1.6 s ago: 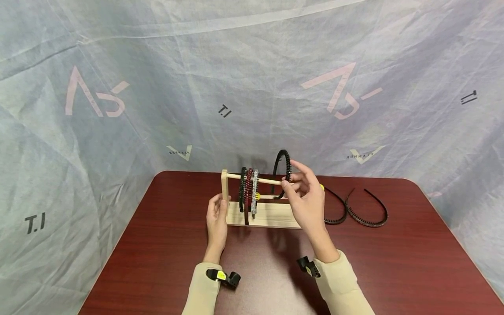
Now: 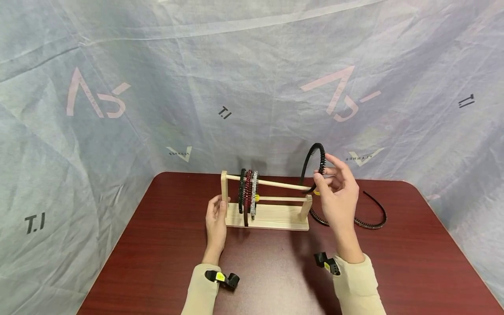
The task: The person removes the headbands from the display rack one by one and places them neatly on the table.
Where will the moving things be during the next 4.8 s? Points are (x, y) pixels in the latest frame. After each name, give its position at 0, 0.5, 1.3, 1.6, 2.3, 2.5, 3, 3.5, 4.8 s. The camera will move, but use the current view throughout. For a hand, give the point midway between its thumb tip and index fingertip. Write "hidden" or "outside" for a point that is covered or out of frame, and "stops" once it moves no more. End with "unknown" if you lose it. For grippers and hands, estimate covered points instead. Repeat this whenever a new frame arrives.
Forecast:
black toothed headband: (313, 167) (322, 168) (337, 169) (342, 171) (342, 187) (345, 190) (354, 188) (369, 195) (398, 211)
right hand: (322, 164) (332, 163) (348, 162) (353, 163) (346, 182) (349, 188) (367, 194) (384, 207) (412, 229)

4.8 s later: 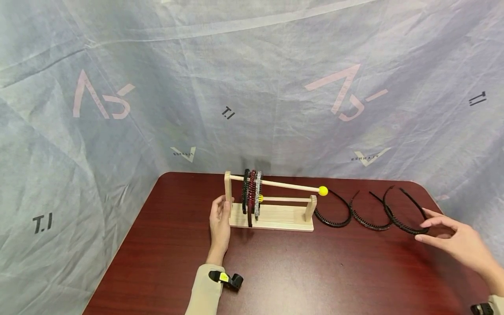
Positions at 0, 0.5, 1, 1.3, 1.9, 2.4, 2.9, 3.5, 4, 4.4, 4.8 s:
black toothed headband: (406, 213) (415, 215) stops
right hand: (419, 231) (429, 234) (432, 233) (432, 232) (431, 231) (432, 232) (428, 227) (405, 210) (382, 205) (368, 206) (350, 204)

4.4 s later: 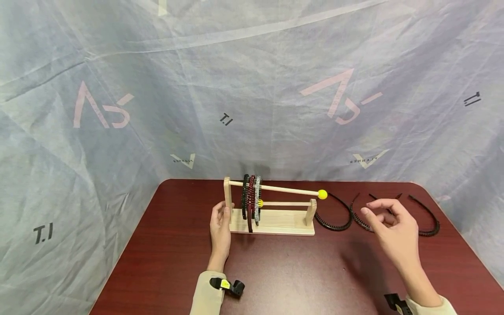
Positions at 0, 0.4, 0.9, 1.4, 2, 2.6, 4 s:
right hand: (368, 208) (350, 206) (327, 205) (299, 205) (278, 207) (264, 204) (261, 204)

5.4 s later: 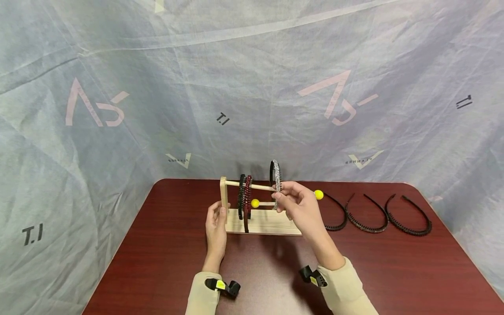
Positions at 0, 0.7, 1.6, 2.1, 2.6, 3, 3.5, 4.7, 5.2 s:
silver rhinestone headband: (276, 184) (290, 178) (309, 174) (317, 175) (328, 176) (331, 179) (340, 185) (344, 207) (344, 226)
right hand: (274, 193) (290, 185) (308, 181) (317, 180) (329, 182) (331, 187) (343, 195) (360, 224) (361, 246)

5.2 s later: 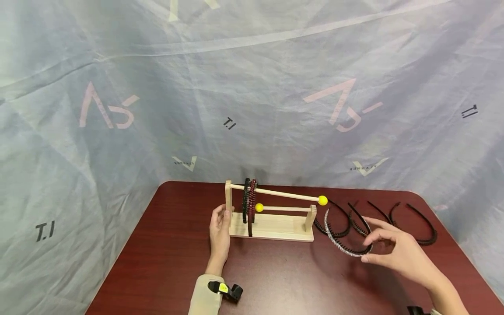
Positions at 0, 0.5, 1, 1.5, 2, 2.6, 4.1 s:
silver rhinestone headband: (348, 232) (352, 253) (346, 263) (343, 268) stops
right hand: (365, 252) (371, 275) (365, 285) (363, 291) (361, 293) (361, 293) (321, 256)

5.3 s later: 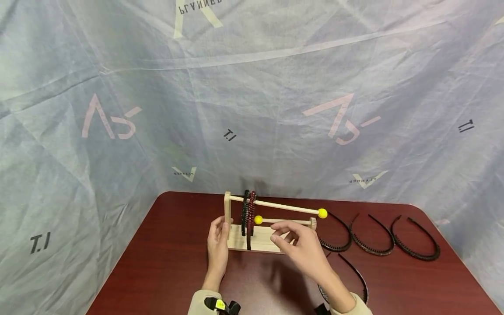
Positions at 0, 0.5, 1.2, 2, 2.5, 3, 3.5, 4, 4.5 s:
red beaded headband: (250, 216) (250, 216) (251, 217) (257, 215) (266, 209) (269, 205) (275, 201) (283, 196) (292, 195)
right hand: (272, 234) (259, 227) (249, 225) (253, 228) (267, 222) (275, 218) (282, 213) (290, 208) (300, 206)

